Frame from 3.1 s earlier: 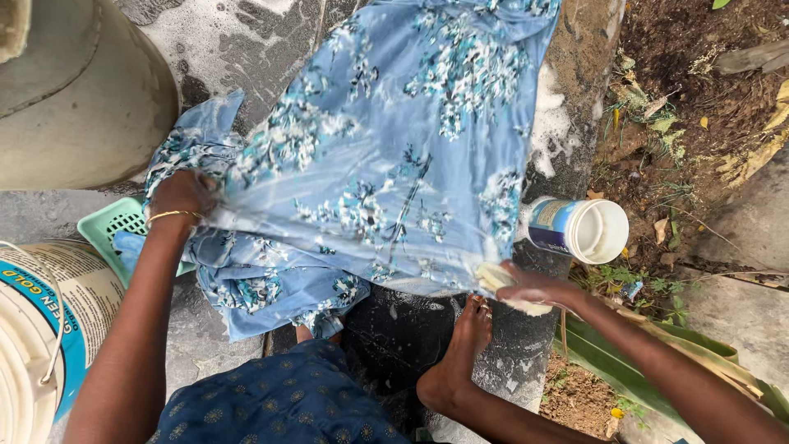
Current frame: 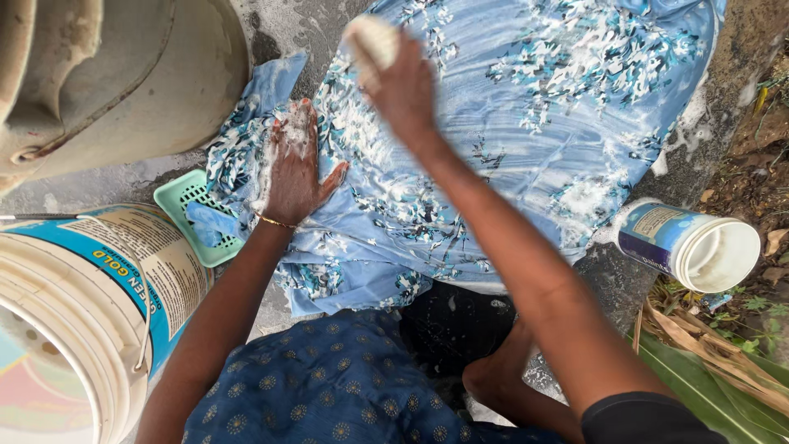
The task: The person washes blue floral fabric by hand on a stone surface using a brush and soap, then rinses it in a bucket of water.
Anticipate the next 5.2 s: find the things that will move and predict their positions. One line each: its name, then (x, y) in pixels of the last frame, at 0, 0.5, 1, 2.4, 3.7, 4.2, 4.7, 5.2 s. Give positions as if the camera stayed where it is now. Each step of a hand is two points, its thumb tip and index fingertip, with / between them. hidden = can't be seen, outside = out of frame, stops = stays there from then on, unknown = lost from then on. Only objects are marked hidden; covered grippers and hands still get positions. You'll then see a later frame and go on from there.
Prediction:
blue floral fabric: (462, 154) (449, 156) (452, 155) (421, 159) (432, 146) (430, 148) (423, 142) (433, 142)
cream scrub brush: (374, 47) (508, 21) (642, 97) (631, 160) (596, 22) (402, 53) (480, 59) (664, 74)
left hand: (347, 162)/(307, 106) (349, 165)/(312, 108) (352, 164)/(316, 108) (267, 103)/(259, 69) (348, 119)/(343, 72) stops
right hand: (373, 82)/(383, 42) (485, 18)/outside (607, 94)/(656, 62) (576, 158)/(626, 129) (559, 32)/outside (407, 83)/(404, 36) (456, 88)/(479, 47) (645, 82)/(700, 57)

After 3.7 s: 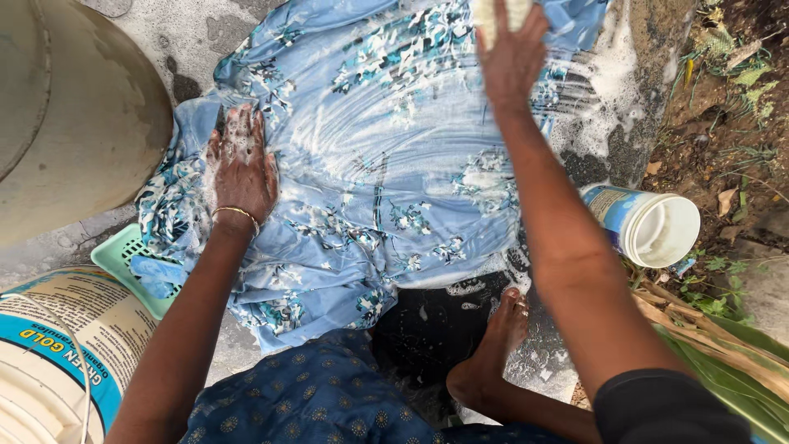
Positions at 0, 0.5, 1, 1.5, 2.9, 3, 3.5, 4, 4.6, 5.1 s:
blue floral fabric: (364, 166) (363, 169) (353, 165) (364, 163) (372, 201) (375, 196) (370, 205) (369, 197) (370, 194) (381, 183)
cream scrub brush: (501, 17) (316, 79) (396, 71) (581, 54) (446, 154) (351, 178) (591, 148) (525, 90) (375, 101) (288, 154)
left hand: (271, 157)/(255, 111) (272, 158)/(255, 113) (271, 157)/(254, 112) (274, 157)/(258, 111) (303, 183)/(299, 156) (315, 201)/(294, 156) (305, 212)/(257, 156) (304, 210)/(258, 156) (272, 195)/(244, 151) (266, 197)/(246, 152)
right hand: (470, 31)/outside (330, 106)/(312, 64) (380, 103)/(390, 61) (564, 63)/(609, 32) (428, 192)/(441, 127) (335, 208)/(335, 156) (551, 139)/(593, 116) (491, 107)/(513, 71) (368, 128)/(386, 85) (298, 171)/(281, 136)

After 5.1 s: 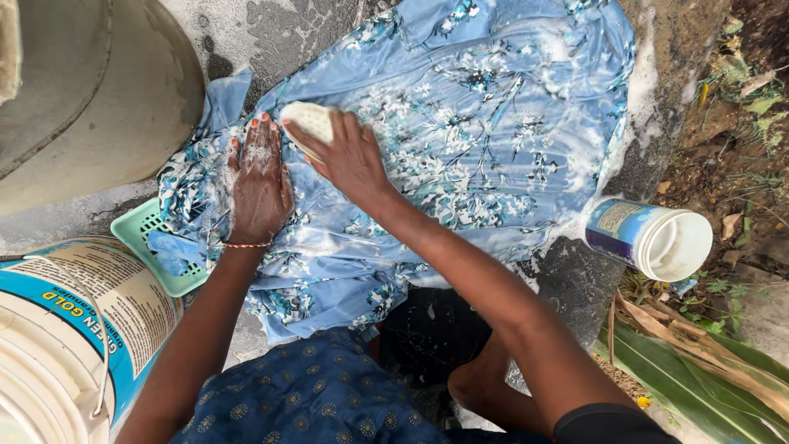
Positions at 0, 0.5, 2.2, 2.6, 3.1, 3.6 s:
blue floral fabric: (401, 166) (394, 162) (401, 164) (414, 161) (401, 170) (380, 174)
cream scrub brush: (311, 128) (419, 27) (586, 81) (363, 123) (502, 84) (624, 87)
left hand: (286, 168)/(271, 121) (282, 170)/(269, 118) (285, 172)/(275, 120) (329, 57)/(306, 18) (308, 100)/(308, 103) (240, 152)/(224, 150)
right hand: (319, 146)/(306, 108) (402, 59)/(436, 32) (557, 89)/(594, 60) (367, 147)/(367, 105) (473, 99)/(501, 75) (586, 90)/(625, 58)

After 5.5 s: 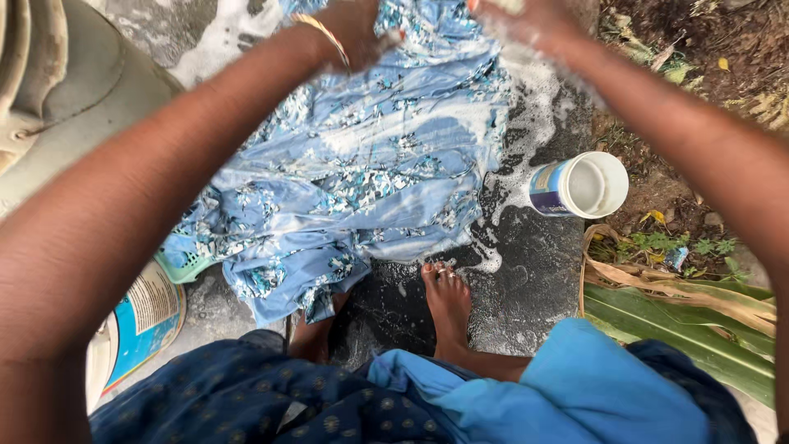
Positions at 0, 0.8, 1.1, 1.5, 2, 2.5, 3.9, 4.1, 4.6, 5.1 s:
blue floral fabric: (351, 166) (364, 173) (363, 183) (349, 206) (354, 191) (361, 185) (366, 177) (379, 185) (364, 179) (374, 181)
cream scrub brush: (505, 6) (381, 134) (351, 130) (438, 189) (465, 196) (448, 131) (516, 163) (417, 89) (512, 166) (383, 85)
left hand: (401, 44)/(377, 26) (408, 152)/(405, 119) (379, 135)/(355, 109) (431, 191)/(441, 189) (480, 184)/(490, 163) (456, 144)/(455, 120) (520, 162)/(534, 141) (419, 102)/(427, 91) (504, 167)/(523, 148) (392, 99)/(396, 72)
right hand: (471, 42)/outside (478, 173)/(457, 166) (475, 257)/(463, 252) (464, 331)/(444, 321) (482, 206)/(500, 179) (480, 232)/(494, 203) (489, 233)/(498, 202) stops

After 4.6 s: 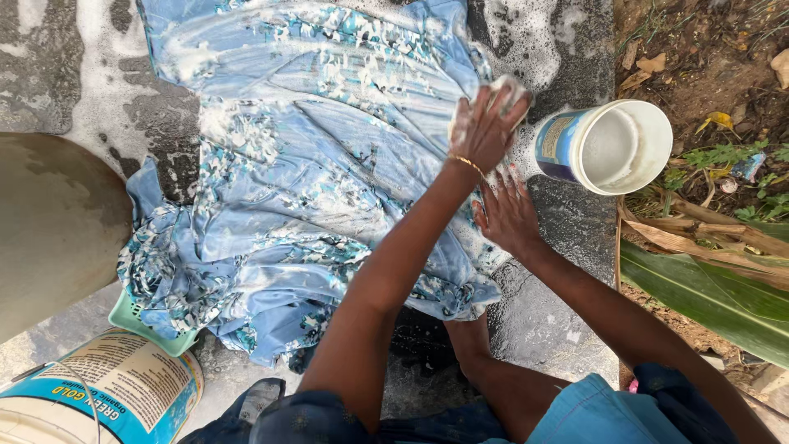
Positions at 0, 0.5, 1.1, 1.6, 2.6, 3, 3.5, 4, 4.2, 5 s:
blue floral fabric: (314, 179) (324, 180) (330, 182) (312, 191) (289, 228) (287, 222) (288, 218) (299, 213) stops
cream scrub brush: (493, 109) (299, 45) (236, 68) (222, 78) (333, 157) (306, 142) (243, 95) (340, 133) (376, 147) (325, 127)
left hand: (483, 111)/(504, 82) (318, 61)/(309, 21) (291, 82)/(256, 51) (264, 87)/(235, 51) (332, 179)/(334, 147) (322, 163)/(310, 126) (271, 112)/(251, 75) (183, 67)/(185, 75) (380, 175)/(389, 138) (336, 149)/(329, 107)
right hand: (476, 202)/(482, 164) (476, 206)/(481, 163) (469, 190)/(476, 151) (380, 108)/(383, 78) (389, 212)/(383, 196) (336, 206)/(323, 166) (355, 207)/(340, 164) (393, 207)/(383, 166) (405, 203)/(401, 169) (432, 208)/(437, 170)

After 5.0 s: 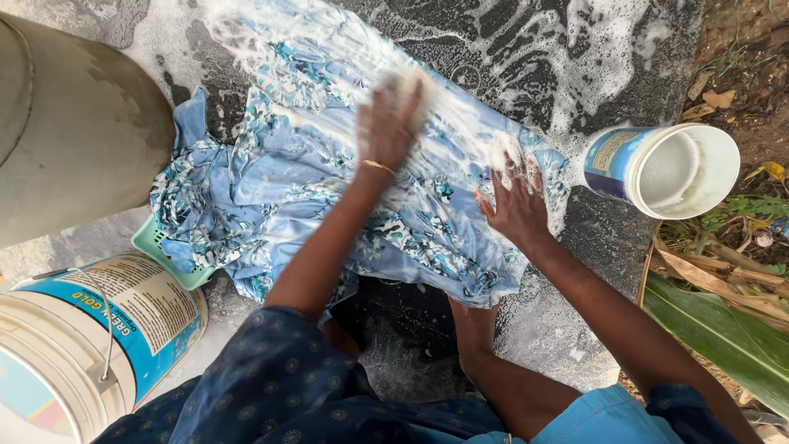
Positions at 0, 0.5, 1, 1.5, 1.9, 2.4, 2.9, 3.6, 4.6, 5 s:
blue floral fabric: (351, 173) (353, 168) (365, 168) (359, 158) stops
cream scrub brush: (404, 99) (509, 136) (444, 146) (491, 150) (504, 150) (453, 176) (437, 169) (432, 184) (406, 159) (398, 192)
left hand: (408, 122)/(414, 80) (520, 159)/(519, 119) (453, 166)/(451, 128) (506, 138)/(478, 112) (513, 137)/(507, 120) (442, 166)/(462, 150) (404, 152)/(439, 140) (406, 155)/(427, 151) (365, 136)/(373, 132) (366, 162)/(398, 159)
right hand: (482, 200)/(494, 165) (486, 199)/(499, 165) (487, 189)/(502, 162) (671, 118)/(651, 137) (688, 118)/(676, 126) (655, 124)/(641, 131) (591, 160)/(566, 161) (715, 127)/(698, 115) (427, 171)/(420, 154) (699, 93)/(683, 87)

